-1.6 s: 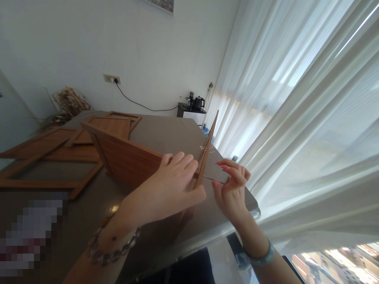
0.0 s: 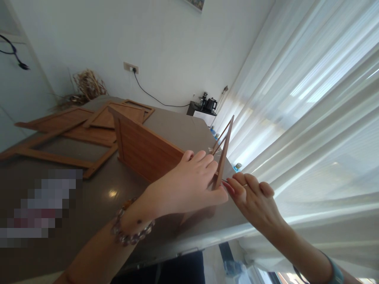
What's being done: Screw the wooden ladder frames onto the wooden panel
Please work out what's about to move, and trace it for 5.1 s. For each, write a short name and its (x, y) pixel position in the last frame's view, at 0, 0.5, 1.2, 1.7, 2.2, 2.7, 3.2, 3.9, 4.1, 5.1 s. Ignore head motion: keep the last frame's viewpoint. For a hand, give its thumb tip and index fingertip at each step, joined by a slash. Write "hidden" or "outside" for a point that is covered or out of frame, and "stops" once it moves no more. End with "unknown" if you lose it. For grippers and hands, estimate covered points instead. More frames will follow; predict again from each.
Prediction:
metal hex key: (227, 182) (223, 179) (223, 180) (228, 184) (233, 188) (225, 181) (227, 183) (225, 180) (226, 182) (221, 180)
left hand: (220, 185)/(206, 186) (219, 185)/(205, 185) (216, 184)/(206, 185) (215, 183)/(206, 185) (217, 185)/(219, 182) (216, 185)/(218, 182) (215, 184)/(217, 182) (213, 183)/(216, 183) (214, 183)/(220, 179) (214, 184)/(217, 180)
right hand: (233, 184)/(227, 184) (234, 188)/(218, 184) (227, 177)/(233, 198) (222, 172)/(222, 197) (224, 196)/(240, 176) (232, 187)/(229, 190) (232, 179)/(223, 195) (228, 174)/(230, 198) (233, 168)/(229, 195) (231, 185)/(219, 184)

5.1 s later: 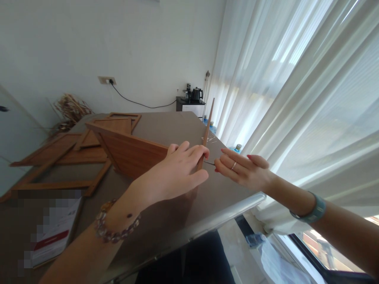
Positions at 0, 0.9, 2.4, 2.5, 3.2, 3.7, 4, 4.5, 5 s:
metal hex key: (210, 163) (206, 163) (210, 163) (210, 164) (212, 163) (212, 164) (224, 167) (228, 147) (216, 152)
left hand: (200, 168)/(204, 164) (199, 168)/(203, 166) (199, 168)/(203, 165) (199, 168)/(203, 165) (198, 167)/(202, 164) (197, 167)/(202, 163) (200, 166)/(202, 164) (210, 159)/(201, 156) (186, 154)/(185, 160)
right hand: (219, 165)/(210, 167) (209, 157)/(207, 174) (220, 180)/(215, 170) (218, 178)/(216, 171) (218, 154)/(219, 183) (219, 158)/(229, 180) (228, 162)/(233, 185) (239, 146)/(220, 160) (228, 151)/(204, 158)

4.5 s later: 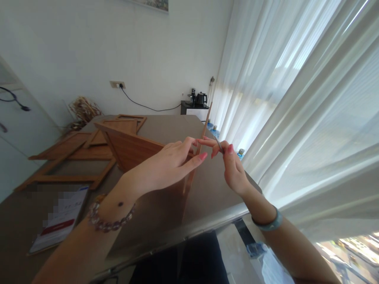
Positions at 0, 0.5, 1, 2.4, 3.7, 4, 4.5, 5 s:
metal hex key: (221, 147) (211, 152) (210, 153) hidden hidden hidden hidden hidden
wooden shelf panel: (143, 155) (143, 153) (142, 154) (150, 163) (151, 162) (151, 164) (158, 167) (162, 169)
wooden ladder frame: (203, 136) (201, 141) (201, 141) (200, 150) (200, 150) (200, 148) (206, 142) (211, 140)
left hand: (203, 157)/(197, 155) (183, 153)/(182, 159) (185, 155)/(182, 160) (91, 128)/(90, 124) (117, 138)/(119, 134) (112, 141)/(114, 138) (111, 152)/(117, 151) (115, 162)/(123, 160)
right hand: (230, 146)/(214, 160) (222, 151)/(199, 158) (220, 150)/(198, 155) (214, 201)/(204, 198) (180, 202)/(190, 197) (187, 201)/(191, 203) (206, 196)/(207, 197) (218, 186)/(218, 181)

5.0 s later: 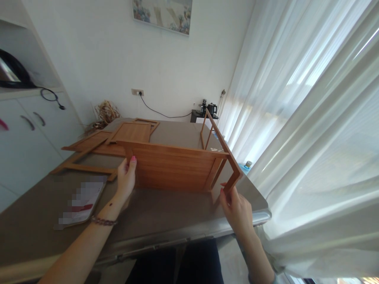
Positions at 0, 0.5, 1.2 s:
wooden shelf panel: (172, 168) (176, 171) (181, 175)
left hand: (134, 158)/(138, 158) (138, 165)/(141, 162) (143, 170)/(144, 168)
right hand: (222, 191)/(223, 187) (229, 190)/(228, 186) (237, 190)/(234, 185)

